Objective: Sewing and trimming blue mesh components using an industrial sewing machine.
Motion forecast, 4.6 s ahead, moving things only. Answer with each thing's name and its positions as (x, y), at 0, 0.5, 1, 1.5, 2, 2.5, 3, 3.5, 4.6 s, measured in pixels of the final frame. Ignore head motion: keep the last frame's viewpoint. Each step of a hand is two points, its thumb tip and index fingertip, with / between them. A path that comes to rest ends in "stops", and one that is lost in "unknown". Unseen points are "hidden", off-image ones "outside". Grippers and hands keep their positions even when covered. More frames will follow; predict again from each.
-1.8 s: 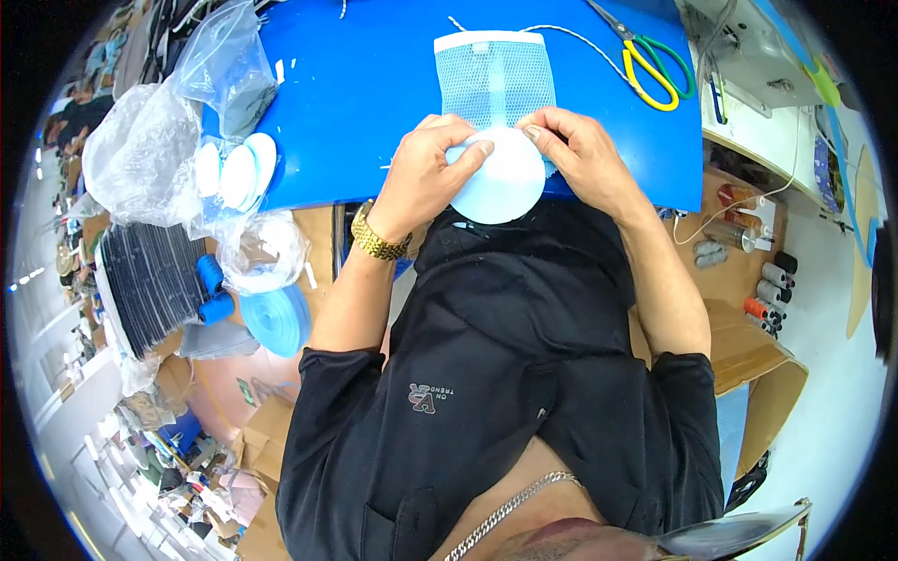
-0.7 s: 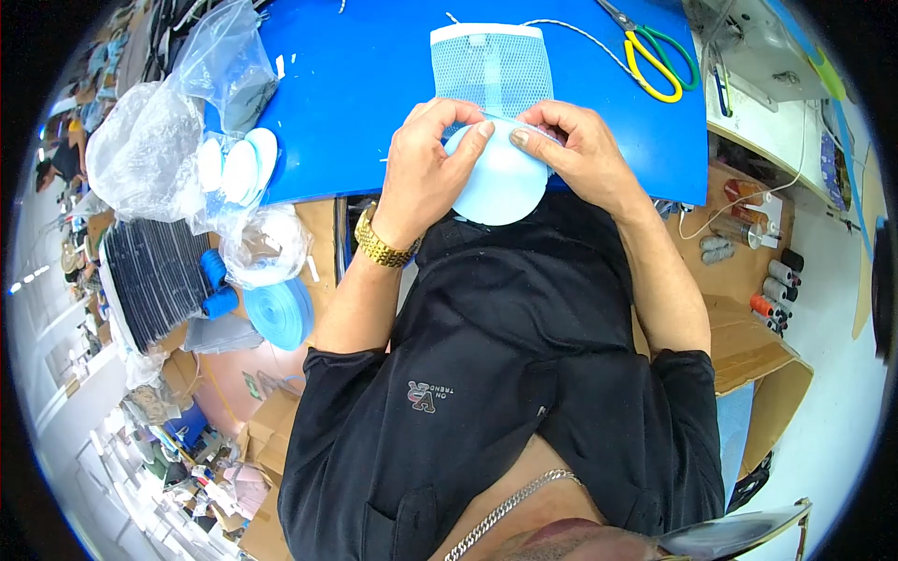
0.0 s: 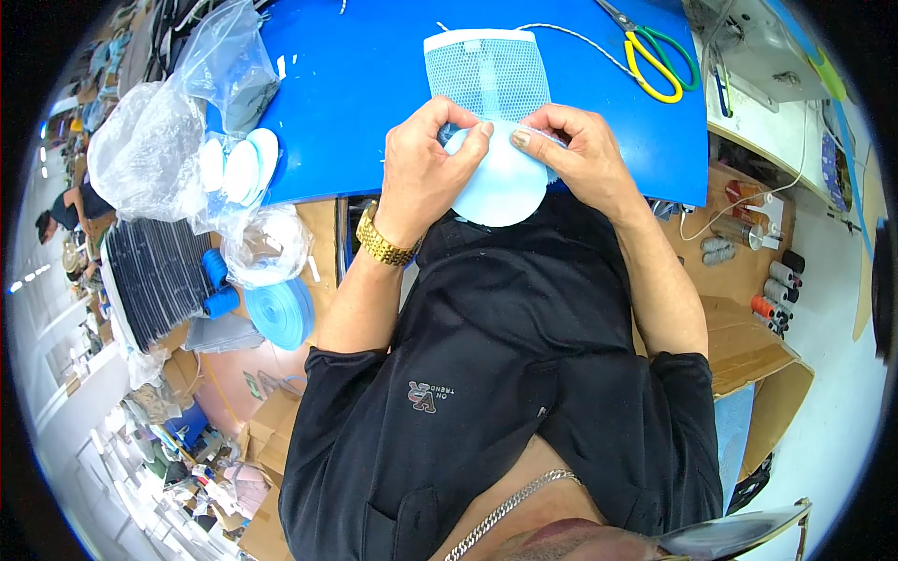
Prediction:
blue mesh pouch with drawstring: (487, 81) (485, 79) (503, 80) (458, 76) (461, 70) (535, 5) outside outside outside
light blue round fabric piece: (497, 175) (493, 175) (482, 178) (420, 153) outside outside outside outside outside
left hand: (486, 129)/(468, 128) (484, 124)/(478, 112) (483, 123)/(485, 110) (407, 82)/(410, 74) outside outside outside outside outside
right hand: (516, 140)/(522, 139) (515, 140)/(522, 140) (514, 146)/(536, 148) (464, 117)/(477, 117) outside/(489, 10) outside outside outside outside

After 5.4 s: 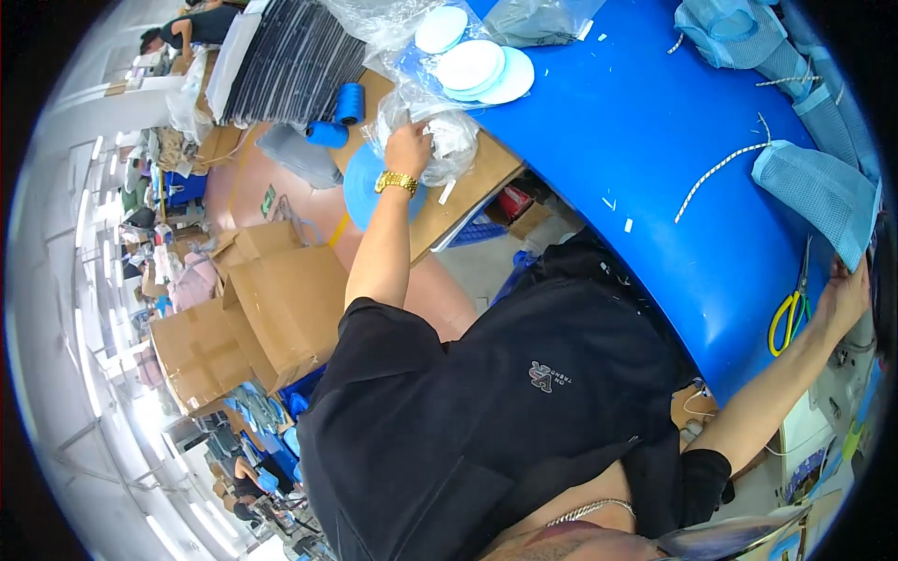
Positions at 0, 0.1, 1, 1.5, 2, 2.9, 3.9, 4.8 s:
small white label: hidden hidden (705, 220) (720, 263) (722, 262) (847, 214) (838, 216) (838, 217)
left hand: (430, 133)/(424, 126) (439, 125)/(429, 120) (704, 226)/(707, 207) (710, 258)/(725, 235) (717, 268)/(719, 258) (851, 212)/(849, 201) (840, 204)/(829, 190) (840, 207)/(828, 191)
right hand: (856, 253)/(853, 242) (856, 254)/(852, 243) (691, 247)/(708, 223) (720, 266)/(712, 259) (731, 270)/(731, 266) (840, 213)/(822, 216) (835, 223)/(820, 231) (834, 222)/(821, 227)

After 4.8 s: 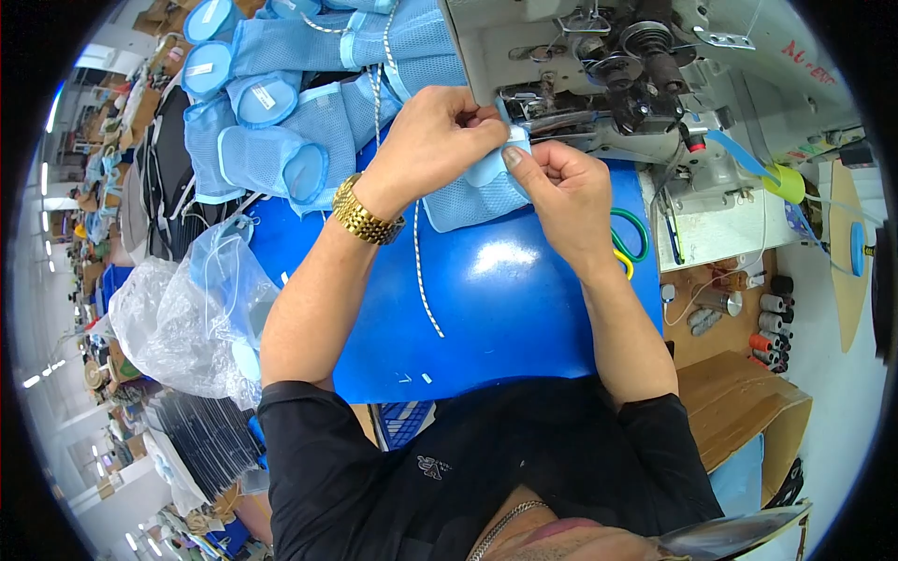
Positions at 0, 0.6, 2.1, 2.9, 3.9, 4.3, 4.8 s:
light blue round fabric piece: (488, 160) (489, 157) (489, 154) (489, 157) (492, 153) (492, 153) (466, 130)
small white label: (512, 135) (514, 132) (513, 132) (511, 132) (510, 134) (494, 125) (472, 113)
left hand: (497, 132)/(482, 136) (498, 125)/(476, 130) (502, 124)/(490, 128) (497, 129)/(493, 135) (501, 126)/(492, 135) (495, 119)/(491, 127) (420, 123)/(416, 128)

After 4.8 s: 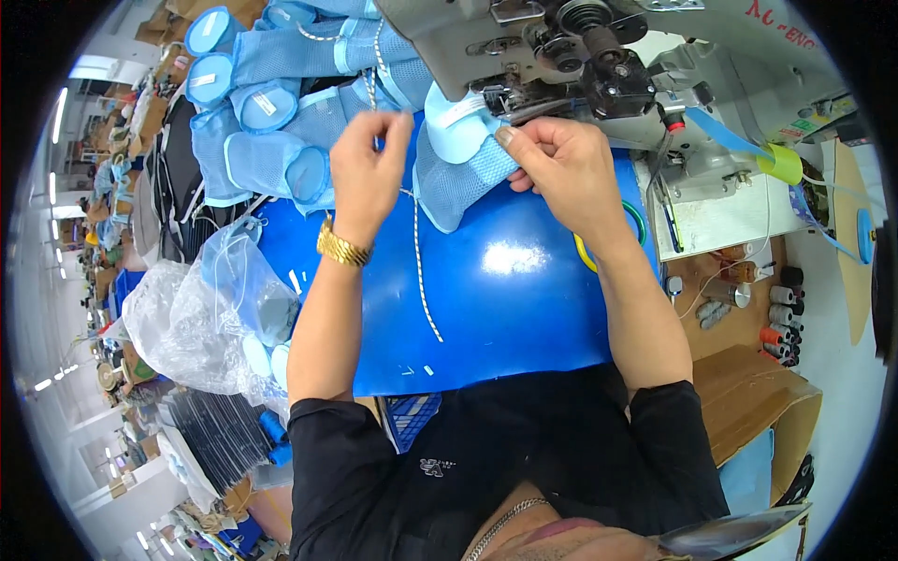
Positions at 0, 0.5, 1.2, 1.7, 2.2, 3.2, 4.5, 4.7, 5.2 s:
blue mesh pouch with drawstring: (460, 180) (488, 161) (501, 182) (472, 183) (477, 184) (505, 180) (495, 172) stops
light blue round fabric piece: (456, 126) (466, 102) (455, 104) (463, 124) (440, 101) (450, 100) (435, 103) (441, 100) (452, 103)
small white label: (462, 109) hidden hidden hidden hidden hidden hidden hidden (444, 105)
left hand: (414, 122)/(412, 127) (475, 162)/(493, 141) (490, 175)/(510, 139) (446, 147)/(465, 127) (462, 155)/(484, 128) (486, 151)/(505, 128) (477, 153)/(499, 133) (477, 153)/(492, 129) (477, 153)/(490, 133)
right hand: (505, 133)/(507, 151) (511, 151)/(518, 161) (511, 187)/(514, 176) (505, 186)/(521, 188) (501, 181)/(506, 179) (510, 168)/(510, 158) (508, 157)/(523, 168) (510, 150)/(522, 161) (509, 149)/(518, 154)

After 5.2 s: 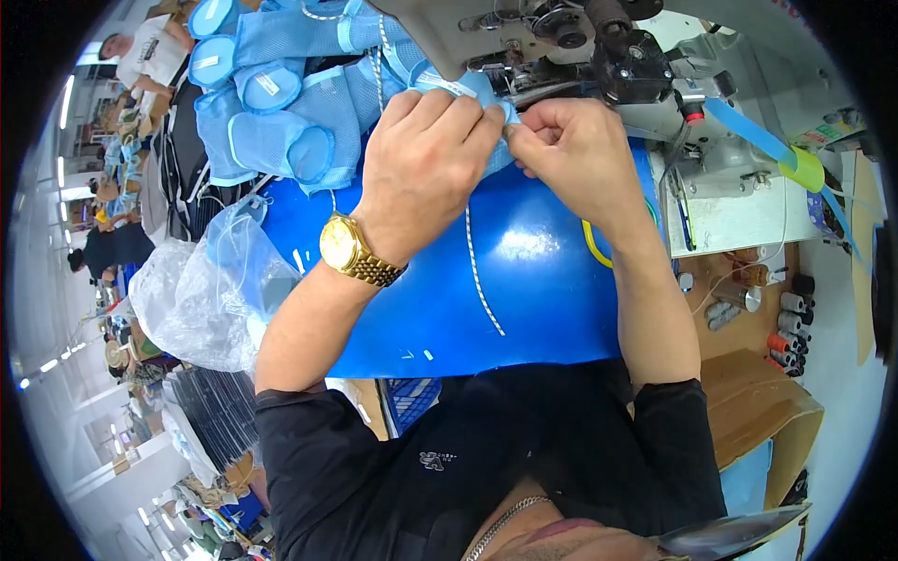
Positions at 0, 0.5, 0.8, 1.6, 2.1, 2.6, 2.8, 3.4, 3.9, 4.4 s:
blue mesh pouch with drawstring: (498, 154) (475, 162) (492, 168) (483, 182) (492, 170) (500, 157) (499, 149) (500, 140) (493, 127) (502, 130)
light blue round fabric piece: (455, 84) (471, 90) (476, 101) (478, 107) (476, 93) (453, 88) (450, 86) (445, 85) (467, 86) (467, 90)
left hand: (479, 137)/(493, 115) (452, 125)/(475, 101) (463, 154)/(482, 136) (469, 143)/(495, 123) (480, 133)/(497, 118) (490, 124)/(499, 112) (487, 126)/(496, 115) (475, 136)/(495, 116) (477, 136)/(486, 115) (484, 139)/(493, 124)
right hand: (514, 133)/(524, 138) (494, 160)/(501, 141) (494, 214)/(513, 204) (511, 158)/(504, 144) (514, 139)/(507, 131) (512, 134)/(523, 150) (517, 141)/(535, 150) (515, 141)/(533, 153) (497, 135)/(516, 152) (508, 143)/(520, 156)

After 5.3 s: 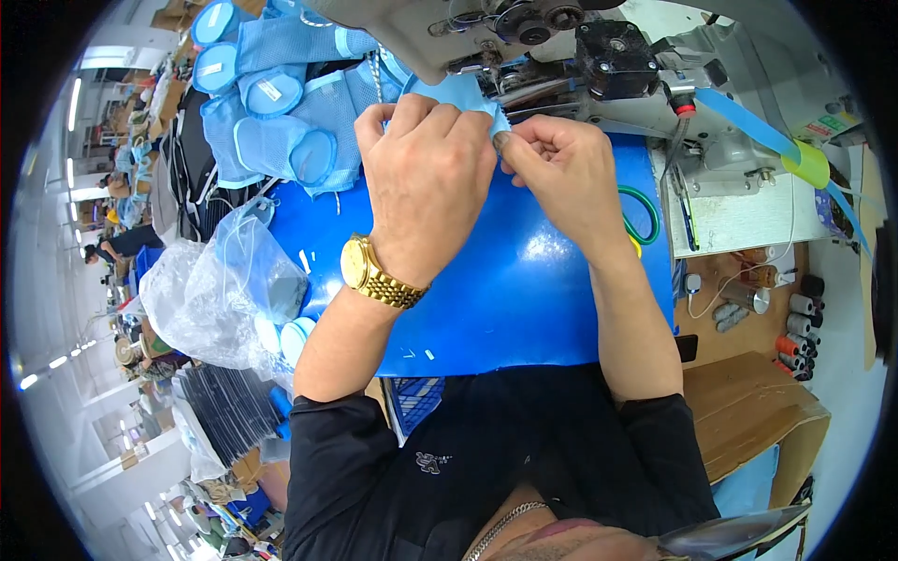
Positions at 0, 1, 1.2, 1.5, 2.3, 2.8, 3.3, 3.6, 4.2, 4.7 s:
blue mesh pouch with drawstring: (497, 129) (473, 182) (473, 182) (474, 185) (485, 192) (475, 191) (485, 193) (482, 192) (490, 210) (498, 211)
left hand: (483, 137)/(482, 125) (466, 161)/(477, 147) (466, 163)/(474, 150) (469, 160)/(472, 148) (484, 160)/(489, 147) (473, 143)/(485, 121) (482, 149)/(493, 132) (479, 148)/(486, 129) (487, 151)/(496, 125) (490, 138)/(490, 121)
right hand: (505, 138)/(508, 146) (509, 124)/(502, 133) (506, 123)/(499, 133) (505, 122)/(498, 130) (515, 110)/(512, 121) (506, 145)/(501, 125) (611, 138)/(610, 122) (643, 125)/(632, 126) (496, 175)/(488, 131) (502, 165)/(488, 127)

